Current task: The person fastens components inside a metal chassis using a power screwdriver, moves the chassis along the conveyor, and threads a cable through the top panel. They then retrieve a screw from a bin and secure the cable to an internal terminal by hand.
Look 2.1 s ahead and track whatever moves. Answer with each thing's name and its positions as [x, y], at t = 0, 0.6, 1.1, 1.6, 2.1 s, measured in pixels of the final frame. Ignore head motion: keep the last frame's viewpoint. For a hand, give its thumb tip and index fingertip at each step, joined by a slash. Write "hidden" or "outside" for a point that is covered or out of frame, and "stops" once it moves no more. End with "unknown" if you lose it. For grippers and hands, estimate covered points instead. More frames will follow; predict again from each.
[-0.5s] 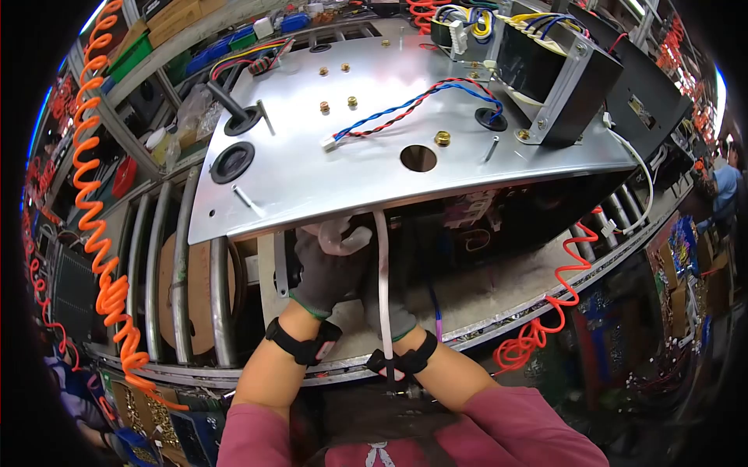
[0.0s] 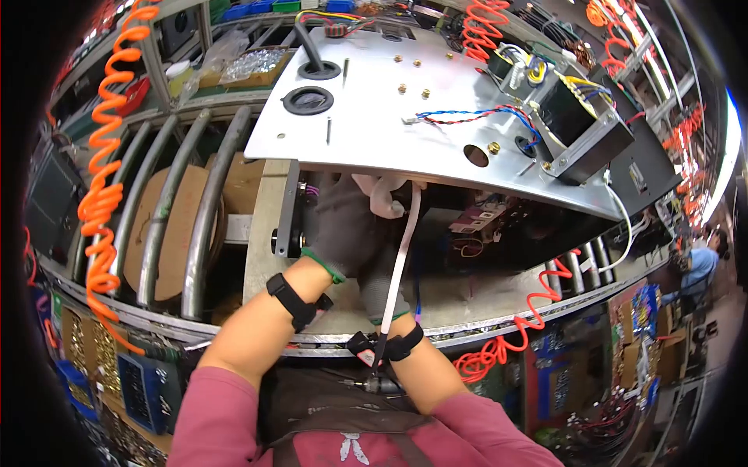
left hand: [388, 211]/[390, 196] [384, 203]/[388, 183] [384, 199]/[389, 182] [378, 200]/[385, 181] [382, 205]/[387, 179]
right hand: [387, 212]/[381, 196] [388, 222]/[374, 210] [381, 222]/[369, 208] [391, 212]/[376, 201] [372, 284]/[367, 262]

